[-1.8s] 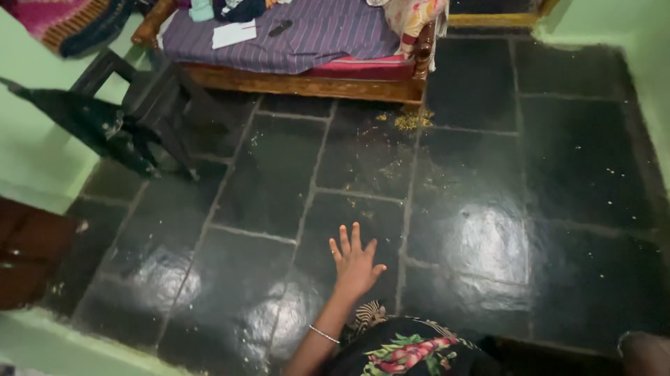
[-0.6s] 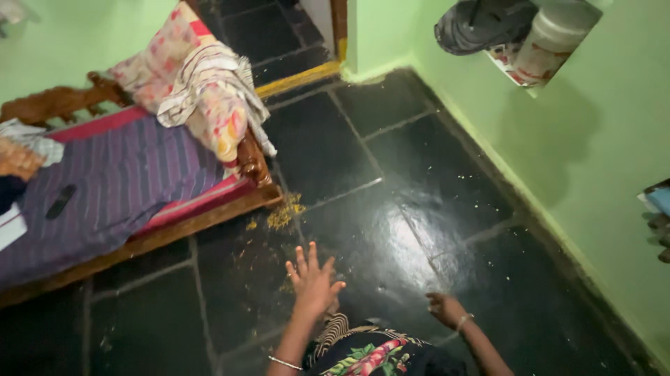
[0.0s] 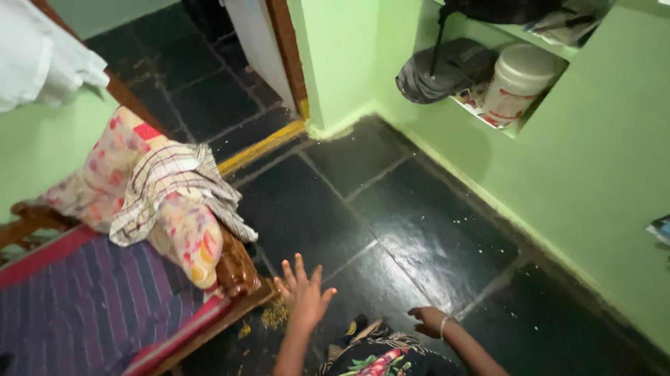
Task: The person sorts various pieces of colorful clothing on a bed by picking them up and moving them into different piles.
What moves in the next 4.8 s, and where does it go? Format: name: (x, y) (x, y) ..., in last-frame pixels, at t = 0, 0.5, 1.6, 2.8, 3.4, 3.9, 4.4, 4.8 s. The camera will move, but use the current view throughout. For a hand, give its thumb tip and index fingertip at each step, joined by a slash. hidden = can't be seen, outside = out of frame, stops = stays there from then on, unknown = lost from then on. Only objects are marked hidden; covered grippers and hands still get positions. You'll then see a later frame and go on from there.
left hand: (335, 292)/(319, 268) (320, 192)/(307, 173) (229, 81)/(206, 68) (162, 34)/(141, 28) (157, 40)/(131, 38) (171, 37)/(154, 31) (139, 29)/(117, 25) (109, 12)/(87, 5)
right hand: (413, 328)/(405, 310) (397, 210)/(396, 182) (267, 86)/(255, 61) (168, 26)/(149, 18) (163, 33)/(137, 27) (193, 28)/(167, 18) (145, 25)/(121, 18) (119, 15)/(95, 7)

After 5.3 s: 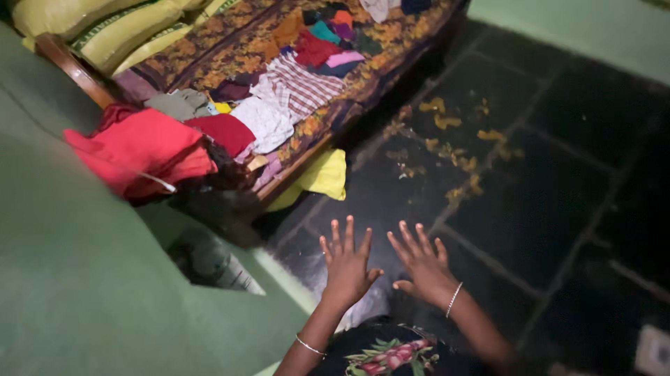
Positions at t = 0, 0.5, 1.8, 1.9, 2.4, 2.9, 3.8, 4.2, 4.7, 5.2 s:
bunch of maroon and dark underwear: (234, 88) (234, 88) (234, 88) (234, 88) (234, 88) (234, 88) (234, 93) (228, 88) (232, 89) (230, 68)
left hand: (381, 275)/(369, 229) (393, 196)/(380, 158) (340, 59)/(321, 41) (334, 53)/(314, 39) (298, 63)/(278, 54) (269, 81)/(251, 77) (283, 103)/(272, 111) (282, 100)/(272, 109) (280, 100)/(271, 110) (270, 98)/(255, 105)
right hand: (396, 289)/(391, 234) (406, 208)/(396, 162) (352, 59)/(333, 35) (347, 55)/(327, 33) (311, 67)/(289, 51) (289, 95)/(270, 87) (246, 103)/(250, 103) (242, 100)/(245, 101) (243, 118)/(236, 106) (252, 76)/(250, 70)

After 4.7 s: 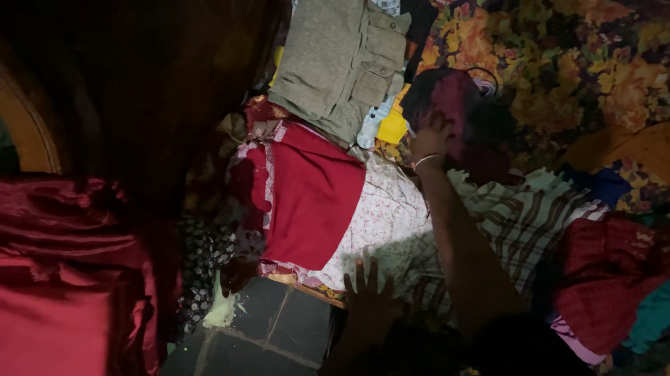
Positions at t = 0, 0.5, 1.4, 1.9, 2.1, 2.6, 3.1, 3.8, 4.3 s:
bunch of maroon and dark underwear: (456, 113) (502, 112) (328, 361) (241, 334) (255, 261) (292, 228) (267, 241) stops
dark grey garment: hidden (452, 137) (452, 137) (452, 137) (452, 137) (452, 137) (453, 125) (370, 315) (293, 286)
left hand: (408, 304)/(391, 274) (398, 298)/(380, 262) (337, 306)/(335, 299) (282, 285)/(274, 273) (293, 264)/(282, 257) (295, 269)/(288, 267) (324, 263)/(322, 242) (374, 300)/(354, 260) (279, 299)/(271, 276)
right hand: (412, 134)/(433, 111) (506, 141)/(522, 131) (375, 325)/(373, 282) (371, 219)/(344, 208) (355, 200)/(327, 185) (424, 178)/(428, 160) (457, 161)/(477, 143) (421, 301)/(398, 267) (355, 226)/(344, 227)

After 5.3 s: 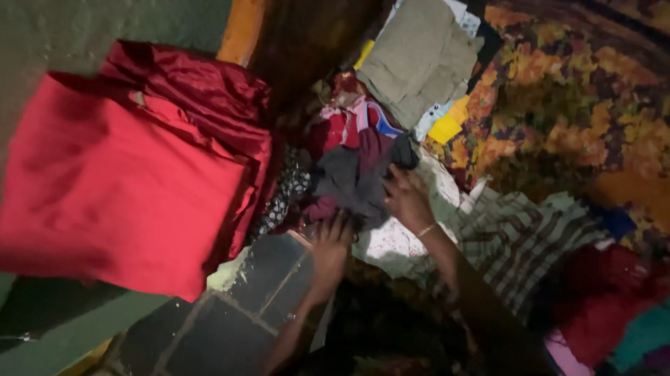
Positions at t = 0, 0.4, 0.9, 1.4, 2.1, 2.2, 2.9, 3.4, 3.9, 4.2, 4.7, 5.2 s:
dark grey garment: (368, 188) (379, 183) (372, 190) (365, 175) (356, 180) stops
red and white plaid towel: (508, 245) (508, 245) (508, 245) (508, 245) (508, 245) (508, 245) (514, 257) (517, 262) (534, 285) (572, 309) (573, 359) outside
left hand: (346, 243)/(348, 220) (356, 223)/(353, 188) (327, 209)/(324, 175) (359, 231)/(354, 213) (347, 219)/(338, 190) (353, 226)/(345, 198) (430, 295)/(431, 274) (433, 289)/(432, 269) (439, 287)/(440, 258) (471, 324)/(473, 296) outside outside
right hand: (386, 202)/(383, 181) (368, 194)/(384, 162) (370, 207)/(372, 197) (321, 183)/(333, 165) (472, 292)/(492, 273) (463, 295)/(483, 274) (479, 227)/(471, 216) (465, 236)/(459, 206) (493, 286)/(487, 274) (539, 325)/(527, 300) (563, 317)/(550, 305) outside/(638, 374)

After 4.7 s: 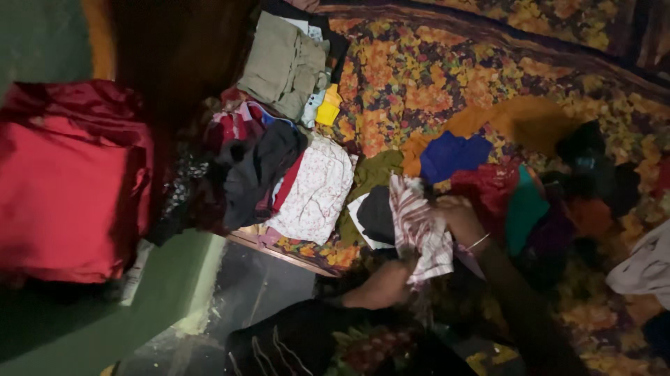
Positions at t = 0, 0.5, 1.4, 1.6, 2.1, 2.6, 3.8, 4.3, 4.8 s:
red and white plaid towel: (421, 230) (386, 238) (356, 274) (358, 270) (348, 277) (353, 285) (307, 275) (353, 142) (271, 124)
left hand: (416, 287)/(421, 260) (326, 279)/(346, 249) (320, 302)/(317, 279) (317, 291)/(309, 279) (307, 297)/(308, 291) (316, 327)/(327, 297) (247, 268)/(236, 251) (262, 299)/(257, 283) (283, 293)/(279, 280)
right hand: (441, 221)/(430, 215) (453, 230)/(444, 213) (386, 267)/(374, 250) (372, 244)/(361, 230) (367, 266)/(366, 263) (350, 320)/(330, 308) (317, 303)/(312, 289) (313, 124)/(320, 93) (359, 188)/(368, 185)

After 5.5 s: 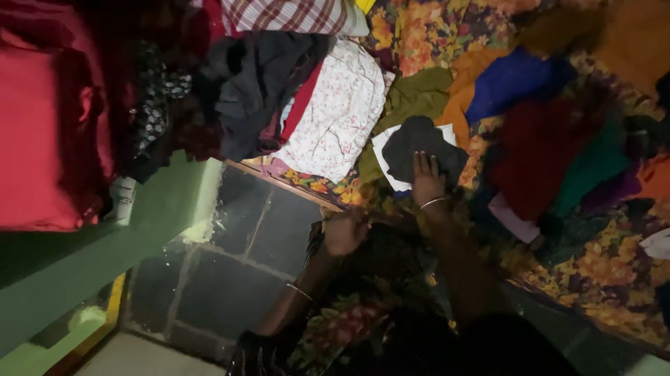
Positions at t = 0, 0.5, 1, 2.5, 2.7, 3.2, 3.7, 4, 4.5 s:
stack of black and white folded cloths: (419, 153) (421, 154) (422, 152) (329, 280) (281, 333) outside outside outside outside
left hand: (367, 227)/(361, 212) (377, 227)/(371, 219) (375, 236)/(372, 222) (279, 271)/(301, 259) (251, 323)/(267, 306) outside outside outside outside
right hand: (416, 179)/(417, 152) (413, 180)/(426, 156) (403, 181)/(413, 149) (304, 352)/(308, 303) outside/(259, 362) outside outside/(319, 372) outside outside

